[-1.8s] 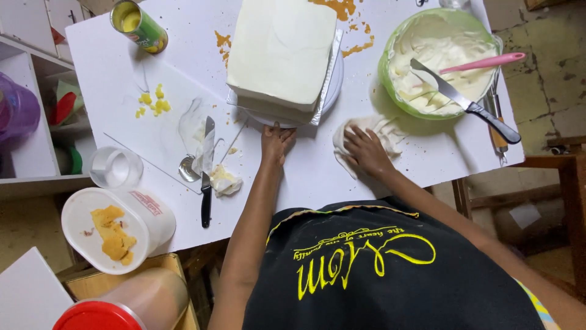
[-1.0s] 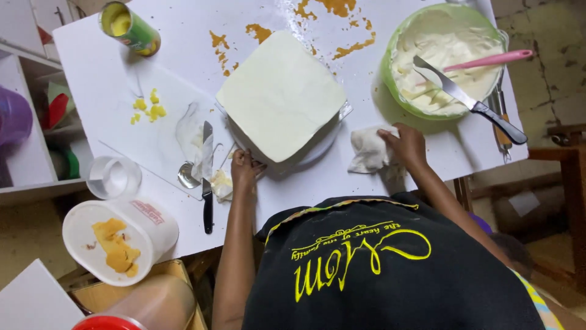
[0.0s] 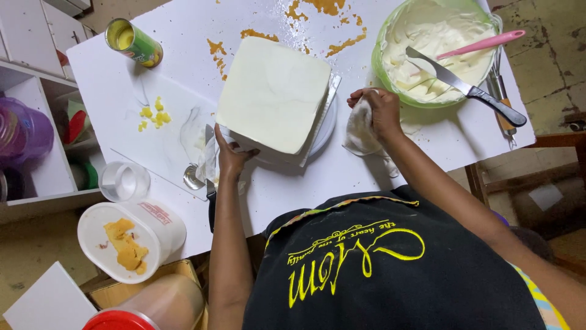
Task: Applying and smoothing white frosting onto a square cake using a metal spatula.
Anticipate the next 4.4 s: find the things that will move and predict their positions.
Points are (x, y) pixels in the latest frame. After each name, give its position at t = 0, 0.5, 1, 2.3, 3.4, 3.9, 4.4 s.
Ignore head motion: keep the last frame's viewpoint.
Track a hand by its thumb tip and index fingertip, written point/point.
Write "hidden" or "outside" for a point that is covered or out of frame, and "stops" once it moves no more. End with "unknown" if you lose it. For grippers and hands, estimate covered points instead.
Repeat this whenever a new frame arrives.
round white cake turntable: (325, 131) (326, 131) (323, 132) (320, 142) (332, 116) (327, 127) (324, 134)
white wiping cloth: (362, 128) (348, 115) (343, 118) (352, 127) (359, 132) stops
left hand: (260, 153)/(215, 123) (258, 154)/(217, 125) (259, 153)/(216, 125) (262, 174)/(253, 158) (256, 159)/(230, 132) (249, 156)/(225, 130) (250, 156)/(229, 134)
right hand: (364, 88)/(356, 93) (349, 94)/(342, 89) (342, 107)/(337, 104) (362, 141)/(364, 127) (358, 116)/(369, 116) (342, 88)/(337, 85) (337, 119)/(333, 117)

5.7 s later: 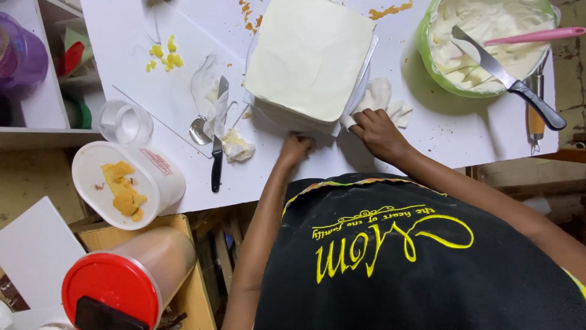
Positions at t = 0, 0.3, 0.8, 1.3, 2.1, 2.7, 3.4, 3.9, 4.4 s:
round white cake turntable: (363, 87) (365, 71) (341, 117) (359, 92) (351, 100) (351, 102) (355, 101) stops
white wiping cloth: (377, 101) (382, 98) (368, 107) (375, 114) (383, 100) (379, 111) (379, 113) (390, 121) (396, 124)
left hand: (311, 139)/(303, 127) (261, 118)/(255, 101) (293, 145)/(293, 136) (317, 146)/(318, 134) (271, 116)/(229, 77) (268, 114)/(238, 67) (276, 124)/(239, 81) stops
right hand: (360, 134)/(353, 127) (369, 122)/(362, 117) (371, 103)/(370, 98) (350, 146)/(343, 141) (400, 76)/(401, 70) (387, 70)/(381, 69) (364, 133)/(362, 127) (414, 117)/(414, 100) (429, 114)/(422, 103)

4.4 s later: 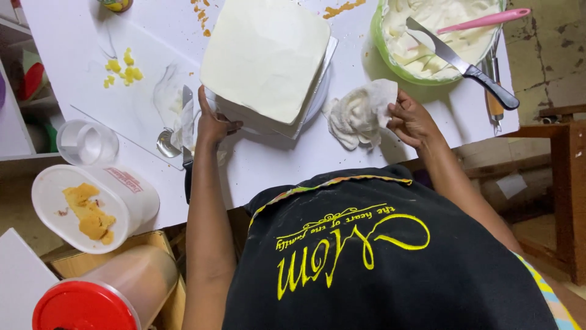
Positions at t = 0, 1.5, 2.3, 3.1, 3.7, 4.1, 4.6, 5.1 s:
round white cake turntable: (320, 94) (310, 110) (211, 79) stops
white wiping cloth: (361, 114) (339, 118) (337, 122) (354, 119) stops
open green pineapple can: (115, 5) (115, 5) (115, 5) (115, 5) outside (135, 8) stops
left hand: (240, 125)/(196, 87) (231, 120)/(200, 93) (268, 133)/(248, 122) (116, 13)/(84, 1) outside (140, 33)/(85, 7) (129, 55)/(107, 42) (116, 55)/(112, 59)
right hand: (388, 101)/(380, 90) (329, 91)/(327, 84) (344, 119)/(338, 115) (346, 127)/(339, 113) (350, 118)/(347, 107) (350, 116)/(346, 108) (352, 119)/(347, 111) (346, 125)/(342, 108)

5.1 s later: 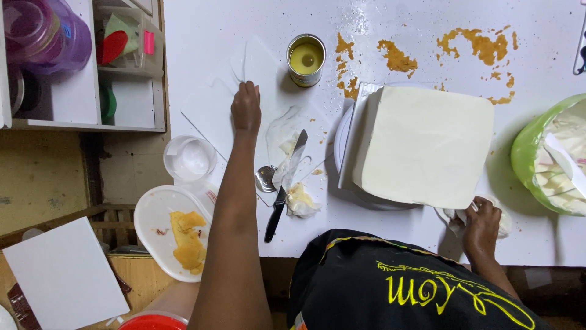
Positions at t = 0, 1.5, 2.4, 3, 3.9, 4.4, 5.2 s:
bunch of yellow pineapple pieces: (246, 92) (246, 119) (249, 100) (304, 49) hidden hidden hidden
left hand: (255, 87)/(250, 91) (257, 131)/(243, 111) (256, 107)/(251, 102) (302, 53)/(302, 44) (265, 107)/(261, 104) (303, 50)/(307, 43) (301, 52)/(305, 52)
right hand: (458, 223)/(460, 206) (466, 213)/(463, 209) (461, 219)/(461, 207) (468, 215)/(462, 206) (463, 220)/(463, 207) stops

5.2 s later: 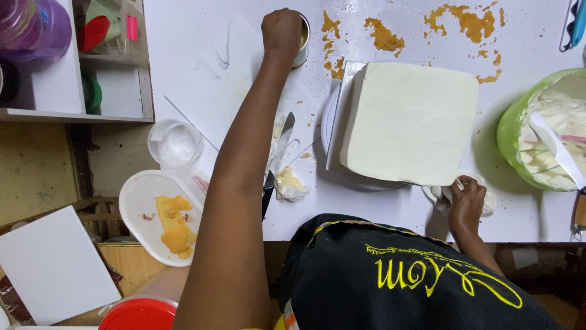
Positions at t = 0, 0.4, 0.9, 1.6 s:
left hand: (285, 31)/(289, 30) (280, 38)/(284, 36) (294, 36)/(288, 22) (285, 22)/(291, 13)

